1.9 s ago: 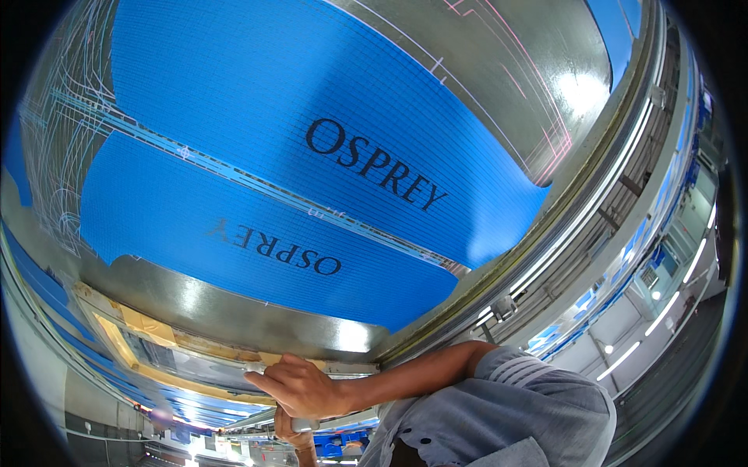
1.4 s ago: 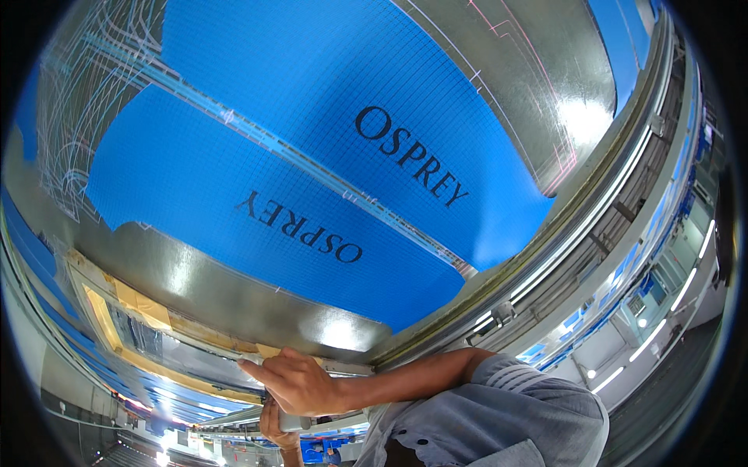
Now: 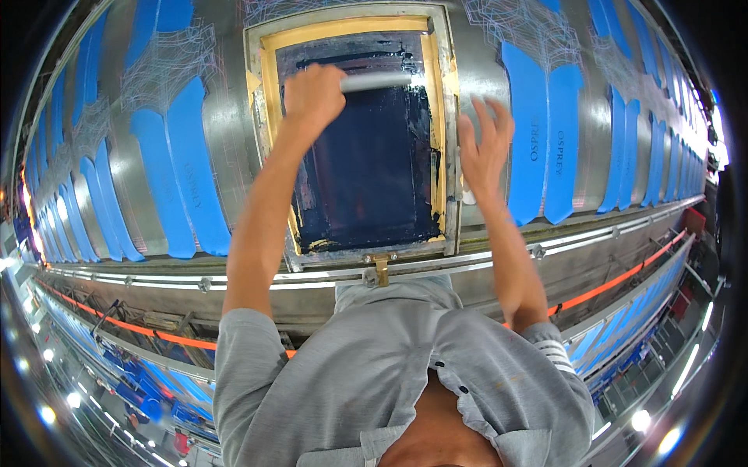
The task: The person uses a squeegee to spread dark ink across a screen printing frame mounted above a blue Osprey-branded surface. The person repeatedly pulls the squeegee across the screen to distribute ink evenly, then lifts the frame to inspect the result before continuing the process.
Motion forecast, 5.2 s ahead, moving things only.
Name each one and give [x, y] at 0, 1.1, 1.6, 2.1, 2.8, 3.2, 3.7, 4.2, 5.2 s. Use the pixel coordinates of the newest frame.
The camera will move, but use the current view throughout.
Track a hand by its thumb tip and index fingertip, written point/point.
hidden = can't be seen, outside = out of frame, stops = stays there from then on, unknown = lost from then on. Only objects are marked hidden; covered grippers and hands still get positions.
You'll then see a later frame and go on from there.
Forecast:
metal-handled squeegee: [365, 83] [366, 77] [372, 197] [370, 140] [367, 224] [263, 231] [224, 244] [227, 232] [222, 227]
yellow-taped screen printing frame: [356, 138] [356, 138] [356, 138] [356, 138] [356, 139] [230, 158] [197, 173] [203, 166] [186, 173]
left hand: [333, 92]/[342, 81] [337, 88]/[351, 77] [346, 198]/[358, 185] [344, 142]/[355, 129] [353, 226]/[362, 212] [248, 236]/[254, 223] [208, 248]/[214, 232] [216, 239]/[218, 222] [209, 224]/[215, 212]
right hand: [459, 118]/[468, 101] [391, 82]/[388, 78] [398, 194]/[395, 188] [395, 137]/[390, 131] [468, 127]/[469, 128] [350, 135]/[349, 132] [290, 147]/[296, 154] [291, 139]/[296, 142] [239, 224]/[235, 215]

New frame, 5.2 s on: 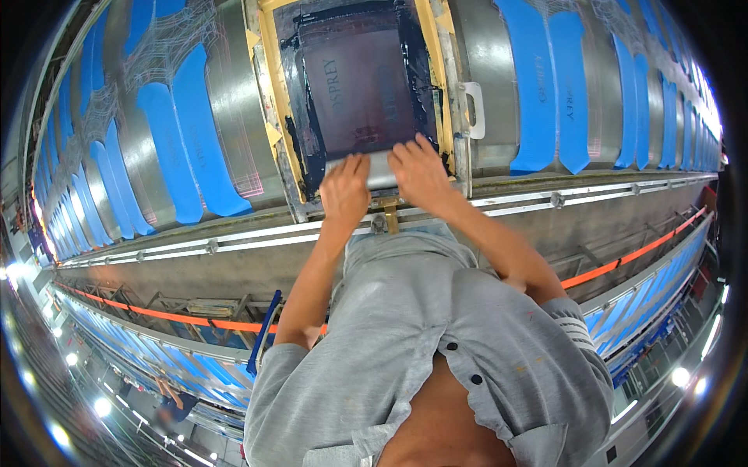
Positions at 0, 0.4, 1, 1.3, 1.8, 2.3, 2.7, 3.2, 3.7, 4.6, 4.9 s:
metal-handled squeegee: [376, 170] [357, 27] [375, 132] [355, 22] [380, 177] [374, 177] [235, 200] [228, 219] [198, 104] [214, 168] [197, 92]
yellow-taped screen printing frame: [360, 91] [360, 91] [360, 91] [360, 91] [360, 91] [353, 85] [211, 132] [203, 136] [184, 145] [156, 162] [156, 162]
left hand: [355, 169]/[367, 152] [332, 36]/[338, 33] [348, 135]/[354, 126] [330, 29]/[338, 24] [358, 182]/[369, 162] [352, 183]/[363, 164] [226, 208]/[227, 192] [220, 225]/[220, 210] [183, 115]/[190, 104] [199, 177]/[203, 167] [183, 109]/[190, 96]
right hand: [402, 165]/[396, 155] [381, 33]/[378, 30] [399, 127]/[397, 124] [379, 28]/[374, 23] [398, 178]/[397, 155] [471, 72]/[472, 75] [311, 92]/[317, 103] [294, 98]/[300, 103] [281, 103]/[294, 100] [228, 167]/[227, 162] [212, 95]/[210, 89]

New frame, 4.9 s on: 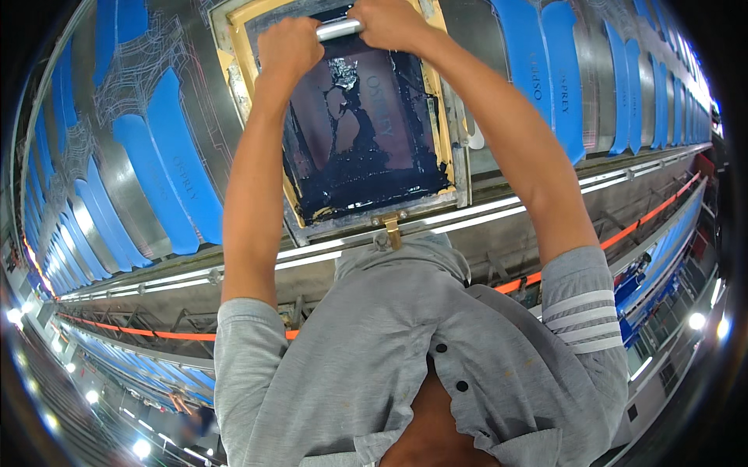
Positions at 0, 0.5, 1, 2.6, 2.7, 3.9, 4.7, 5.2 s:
metal-handled squeegee: [338, 30] [360, 138] [353, 85] [225, 236] [227, 236] [202, 143] [202, 129] [211, 160]
yellow-taped screen printing frame: [351, 111] [351, 111] [351, 111] [180, 185] [181, 185] [167, 184] stops
left hand: [311, 49]/[320, 36] [334, 144]/[340, 133] [325, 93]/[333, 79] [210, 245]/[214, 228] [210, 245]/[215, 228] [187, 151]/[195, 134] [186, 137]/[194, 121] [194, 166]/[199, 157]
right hand: [369, 38]/[359, 32] [390, 134]/[383, 126] [383, 80]/[370, 72] [286, 120]/[291, 117] [284, 120]/[288, 116] [221, 141]/[216, 133] [219, 123]/[214, 119] [227, 156]/[229, 149]

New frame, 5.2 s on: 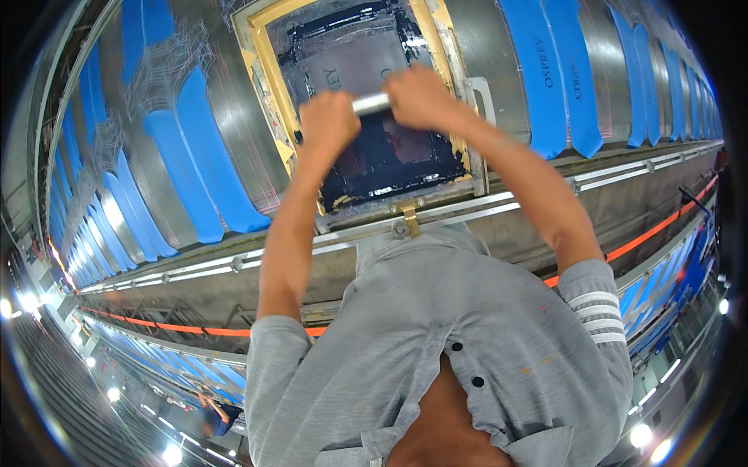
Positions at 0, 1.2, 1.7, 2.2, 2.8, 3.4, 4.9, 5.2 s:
metal-handled squeegee: [370, 105] [389, 186] [258, 224] [255, 238] [211, 122] [243, 198] [217, 116] [255, 222]
yellow-taped screen printing frame: [365, 99] [367, 110] [220, 159] [221, 160] [213, 161] [216, 167] stops
left hand: [345, 111]/[349, 104] [372, 196]/[382, 178] [247, 231]/[248, 215] [245, 244]/[246, 231] [197, 132]/[203, 122] [232, 204]/[234, 190] [200, 126]/[206, 114] [243, 228]/[246, 212]
right hand: [397, 102]/[395, 96] [471, 64]/[473, 67] [315, 108]/[321, 114] [304, 112]/[311, 117] [296, 115]/[310, 104] [260, 196]/[253, 191] [232, 109]/[233, 105] [273, 227]/[264, 213]

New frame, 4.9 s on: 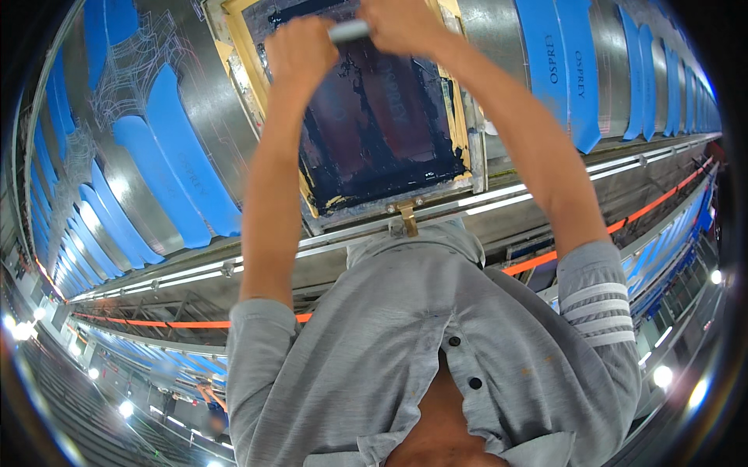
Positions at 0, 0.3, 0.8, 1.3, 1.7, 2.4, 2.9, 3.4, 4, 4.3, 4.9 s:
metal-handled squeegee: [348, 33] [390, 177] [393, 175] [223, 217] [168, 212] [211, 220] [196, 178] [147, 108] [202, 196] [160, 110] [189, 171]
yellow-taped screen printing frame: [360, 96] [360, 96] [360, 75] [197, 152] [200, 147] [194, 154] [197, 148] [169, 180] stops
left hand: [319, 40]/[329, 27] [369, 185]/[379, 164] [374, 180]/[378, 170] [220, 229]/[215, 212] [180, 222]/[178, 224] [200, 229]/[203, 215] [186, 187]/[187, 174] [140, 113]/[149, 96] [189, 204]/[195, 191] [149, 125]/[155, 110] [174, 182]/[181, 167]
right hand: [377, 28]/[373, 25] [415, 183]/[406, 165] [487, 53]/[485, 56] [283, 101]/[290, 116] [276, 105]/[285, 114] [259, 104]/[268, 102] [263, 114]/[276, 112] [140, 105]/[141, 96] [214, 197]/[214, 189] [173, 109]/[173, 102] [202, 169]/[203, 161]

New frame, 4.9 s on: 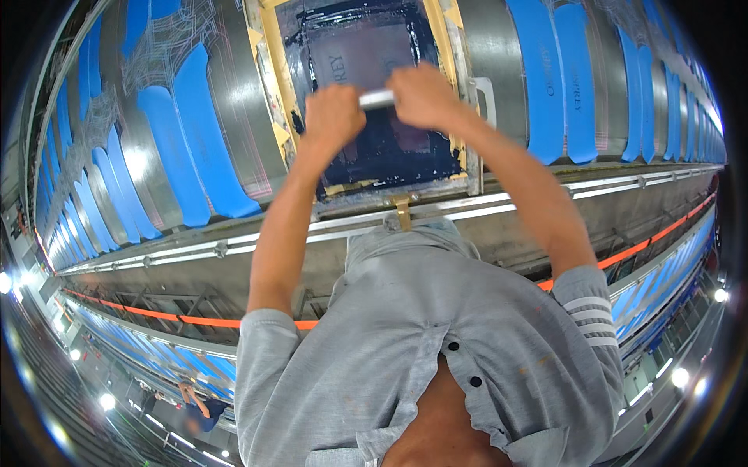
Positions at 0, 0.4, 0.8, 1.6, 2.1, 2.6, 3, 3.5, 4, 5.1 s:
metal-handled squeegee: [375, 100] [370, 62] [388, 177] [256, 197] [231, 216] [200, 133] [183, 70] [222, 208] [194, 108] [219, 194]
yellow-taped screen printing frame: [367, 91] [367, 91] [367, 91] [226, 122] [207, 136] [210, 130] [172, 157] stops
left hand: [347, 106]/[357, 94] [343, 69]/[357, 55] [369, 183]/[378, 164] [239, 206]/[246, 189] [221, 224]/[222, 211] [192, 143]/[191, 128] [171, 85]/[179, 75] [211, 212]/[214, 200] [179, 118]/[187, 104] [207, 201]/[211, 187]
right hand: [403, 101]/[399, 95] [394, 60]/[388, 55] [406, 192]/[404, 159] [333, 89]/[338, 96] [292, 103]/[297, 110] [292, 108]/[300, 108] [193, 73]/[194, 58] [238, 209]/[236, 203] [206, 101]/[206, 97] [237, 195]/[232, 187]

